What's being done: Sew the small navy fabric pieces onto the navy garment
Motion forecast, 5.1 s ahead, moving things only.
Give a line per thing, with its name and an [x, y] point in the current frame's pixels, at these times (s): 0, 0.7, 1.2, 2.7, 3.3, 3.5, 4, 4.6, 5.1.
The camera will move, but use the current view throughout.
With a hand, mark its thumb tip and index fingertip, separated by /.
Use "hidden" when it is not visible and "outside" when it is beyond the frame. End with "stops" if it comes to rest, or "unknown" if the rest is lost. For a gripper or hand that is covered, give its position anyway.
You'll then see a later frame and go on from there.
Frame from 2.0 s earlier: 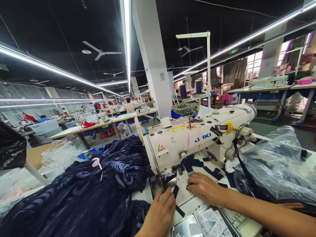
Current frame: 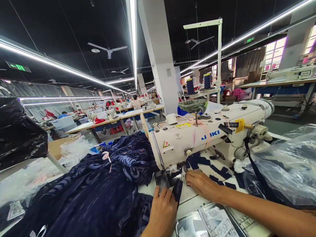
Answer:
small navy fabric piece: hidden [177, 180] [177, 180] [174, 181] [172, 179] stops
left hand: [173, 198]/[175, 200] [176, 208]/[180, 196] [173, 218]/[179, 200] [170, 211]/[179, 200] [172, 205]/[179, 193] [172, 204]/[179, 192] [173, 199]/[178, 190] [171, 199]/[177, 189] [164, 192]/[173, 188]
right hand: [188, 181]/[189, 188] [182, 180]/[181, 184] [187, 179]/[183, 184] [178, 185]/[177, 189] [181, 182]/[174, 186] [182, 181]/[174, 183] [183, 180]/[173, 179] [181, 180]/[175, 181] [178, 184]/[173, 186]

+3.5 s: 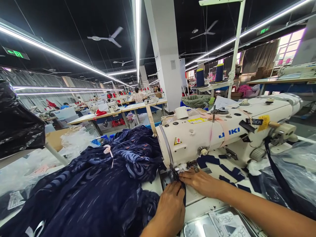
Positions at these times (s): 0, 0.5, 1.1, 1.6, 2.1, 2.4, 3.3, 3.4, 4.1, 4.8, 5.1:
navy patterned garment: [118, 205] [119, 207] [118, 202] [117, 204] [119, 207] [117, 204] [118, 201] [117, 201] [118, 198] [120, 197] [121, 197]
left hand: [179, 204]/[185, 192] [179, 198]/[184, 189] [177, 199]/[183, 187] [170, 191]/[179, 187] [170, 192]/[181, 188] [169, 200]/[180, 189] [163, 191]/[179, 183] [162, 188]/[177, 181] [170, 186]/[171, 175] [167, 180]/[172, 175] [168, 177]/[172, 173]
right hand: [189, 180]/[180, 181] [190, 179]/[179, 177] [187, 179]/[181, 179] [185, 183]/[178, 185] [186, 185]/[181, 188] [185, 186]/[183, 189] [184, 186]/[179, 183] [185, 184]/[179, 182] [181, 172]/[178, 178] [186, 174]/[181, 177] [188, 175]/[179, 176]

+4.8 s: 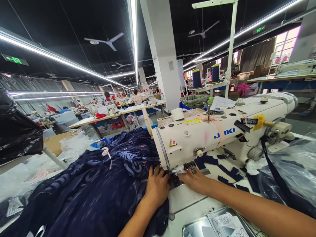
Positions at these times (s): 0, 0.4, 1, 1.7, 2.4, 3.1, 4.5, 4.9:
navy patterned garment: [118, 201] [120, 201] [120, 198] [120, 228] outside [116, 222] [120, 180] hidden
left hand: [166, 182]/[171, 177] [167, 179]/[171, 175] [165, 178]/[171, 174] outside outside/[89, 236] outside/[121, 209] unknown
right hand: [185, 176]/[180, 179] [187, 176]/[178, 178] [182, 169]/[178, 175] [186, 181]/[181, 182] [145, 201]/[145, 187] [149, 188]/[146, 182] [188, 194]/[187, 194] [226, 179]/[223, 185]

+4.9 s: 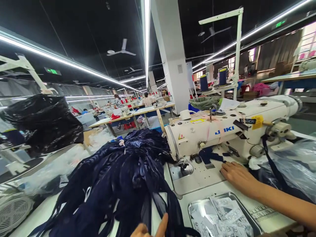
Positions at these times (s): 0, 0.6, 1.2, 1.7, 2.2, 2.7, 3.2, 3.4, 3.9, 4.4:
small navy fabric piece: hidden [202, 175] [200, 175] [193, 172] [187, 169] [185, 170] [185, 171] [184, 169] [183, 168] [183, 166]
right hand: [228, 170]/[225, 175] [204, 173]/[199, 171] [204, 175]/[202, 177] [197, 172]/[196, 176] [193, 169]/[192, 173] [189, 171]/[189, 175] [191, 174]/[189, 178] [192, 174]/[187, 175] [193, 170]/[184, 170] [193, 168]/[183, 169]

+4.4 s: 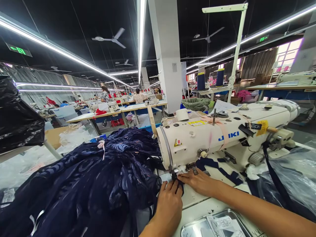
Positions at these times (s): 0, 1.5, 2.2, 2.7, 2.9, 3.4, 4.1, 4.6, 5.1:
navy patterned garment: [126, 196] [124, 196] [123, 194] [122, 191] [122, 191] [122, 193] [121, 190] [122, 191] [126, 193]
left hand: [177, 198]/[182, 187] [166, 192]/[178, 187] [166, 195]/[178, 189] [166, 195]/[176, 188] [164, 194]/[176, 186] [161, 185]/[174, 180] [162, 184]/[170, 172] [164, 182]/[171, 174] [165, 178]/[173, 169]
right hand: [187, 179]/[176, 180] [184, 185]/[177, 186] [185, 186]/[182, 188] [184, 186]/[181, 187] [183, 187]/[178, 185] [182, 177]/[177, 176] [182, 175]/[178, 176] [181, 177]/[180, 179] [183, 176]/[178, 179]

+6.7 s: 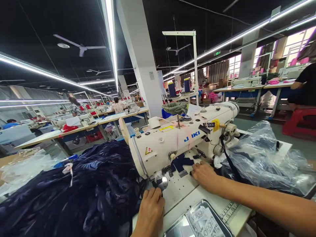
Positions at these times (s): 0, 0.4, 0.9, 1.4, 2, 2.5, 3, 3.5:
navy patterned garment: [106, 204] [104, 212] [102, 226] [101, 235] [101, 232] [100, 229] [105, 223] [104, 220]
small navy fabric piece: [191, 173] [176, 180] [172, 192] [158, 189] [159, 191] [158, 190] [157, 187] [156, 186]
left hand: [157, 203]/[162, 212] [156, 219]/[167, 208] [156, 226]/[167, 207] [159, 224]/[166, 210] [155, 230]/[166, 217] [158, 213]/[166, 204] [159, 206]/[166, 198] [158, 200]/[164, 192]
right hand: [196, 176]/[195, 178] [180, 181]/[180, 185] [175, 195]/[177, 200] [164, 193]/[163, 198] [165, 193]/[164, 198] [167, 192]/[162, 196] [168, 188]/[160, 191] [166, 186]/[159, 188]

